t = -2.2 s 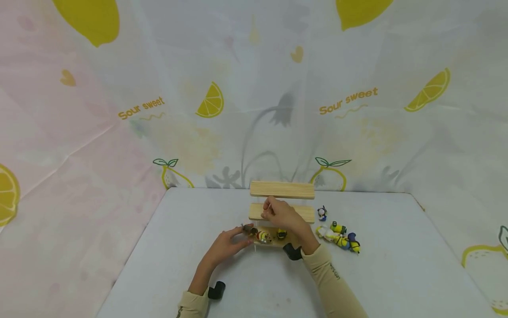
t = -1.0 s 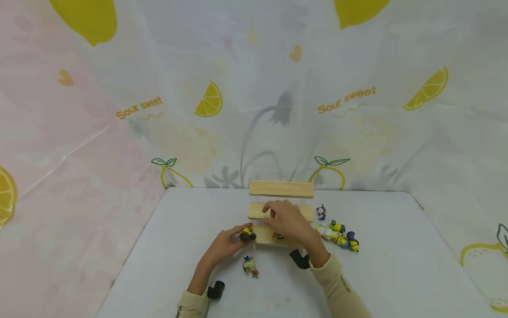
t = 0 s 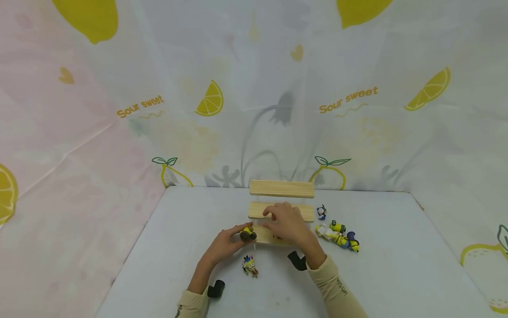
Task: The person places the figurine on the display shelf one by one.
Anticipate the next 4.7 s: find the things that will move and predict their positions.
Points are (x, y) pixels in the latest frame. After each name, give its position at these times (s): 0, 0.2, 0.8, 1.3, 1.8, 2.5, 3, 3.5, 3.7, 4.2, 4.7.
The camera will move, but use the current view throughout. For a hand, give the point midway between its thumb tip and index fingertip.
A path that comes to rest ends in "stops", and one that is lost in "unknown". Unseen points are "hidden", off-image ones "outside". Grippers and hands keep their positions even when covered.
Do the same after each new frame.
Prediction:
yellow figurine with orange cap and dark base: (248, 233) (248, 233) (247, 234) (248, 234) (248, 234) (249, 233) (279, 255) stops
left hand: (247, 234) (247, 234) (247, 234) (247, 234) (248, 234) (246, 234) (240, 232) (245, 252) (249, 267) (252, 268) (248, 260)
right hand: (258, 221) (263, 218) (284, 212) (300, 211) (307, 214) stops

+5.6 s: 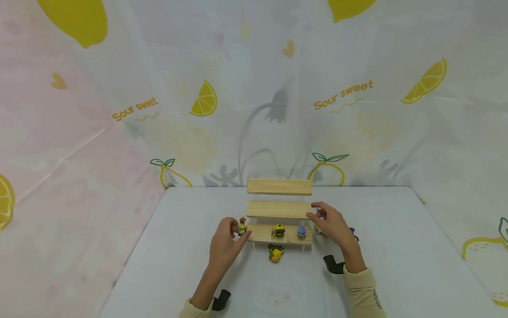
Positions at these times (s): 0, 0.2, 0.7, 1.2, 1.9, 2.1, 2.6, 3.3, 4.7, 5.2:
yellow and white figurine with brown top: (241, 228) (245, 224) (253, 227) stops
yellow figurine with orange cap and dark base: (275, 254) (275, 254) (275, 254) (275, 254) (275, 254) (275, 254) (278, 249) hidden (269, 266) (254, 231)
left hand: (240, 231) (244, 225) (252, 228) (254, 232) (249, 234) (254, 245) (274, 262) (268, 264) (267, 270) (251, 231)

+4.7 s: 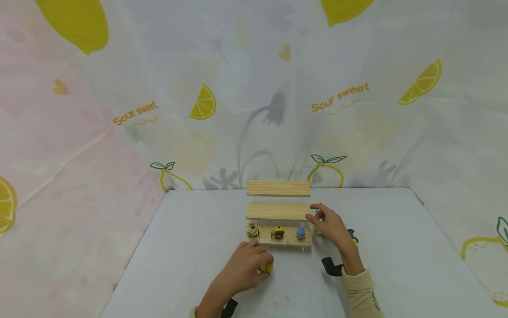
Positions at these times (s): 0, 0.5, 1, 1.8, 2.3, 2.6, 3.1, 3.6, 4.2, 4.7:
yellow figurine with orange cap and dark base: (268, 267) (252, 232) (247, 207) (255, 208) stops
left hand: (266, 272) (250, 233) (244, 206) (252, 206) stops

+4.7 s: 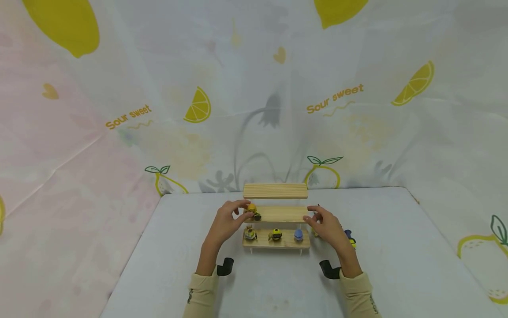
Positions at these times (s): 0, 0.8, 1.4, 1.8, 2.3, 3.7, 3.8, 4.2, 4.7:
left hand: (248, 210) (248, 212) (249, 211) (247, 211) (233, 217) (240, 237) stops

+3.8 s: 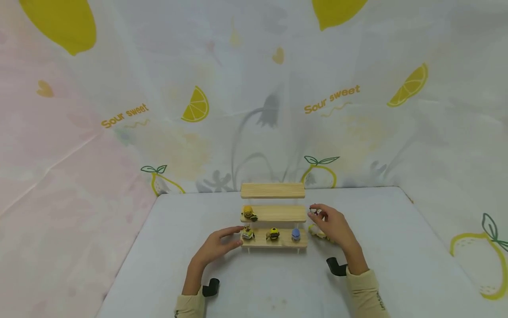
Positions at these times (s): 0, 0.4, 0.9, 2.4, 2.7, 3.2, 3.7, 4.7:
white and yellow long-eared figurine: (316, 231) (316, 231) (316, 231) (320, 207) (302, 204) (280, 203) (272, 208) (268, 209)
right hand: (305, 213) (315, 224) (324, 237) (319, 202) (299, 198) (275, 197) (266, 200) (263, 202)

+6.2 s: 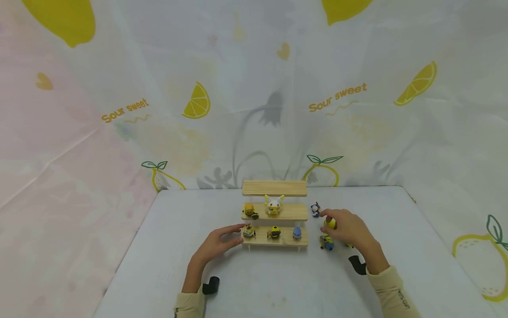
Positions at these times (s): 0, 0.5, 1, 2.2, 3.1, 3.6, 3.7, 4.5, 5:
yellow minion figurine in blue overalls: (327, 242) (325, 242) (326, 240) (328, 214) (305, 205) (298, 207) stops
right hand: (317, 224) (319, 239) (320, 243) (319, 216) (297, 205) (290, 207) (290, 207) (293, 207) (314, 212)

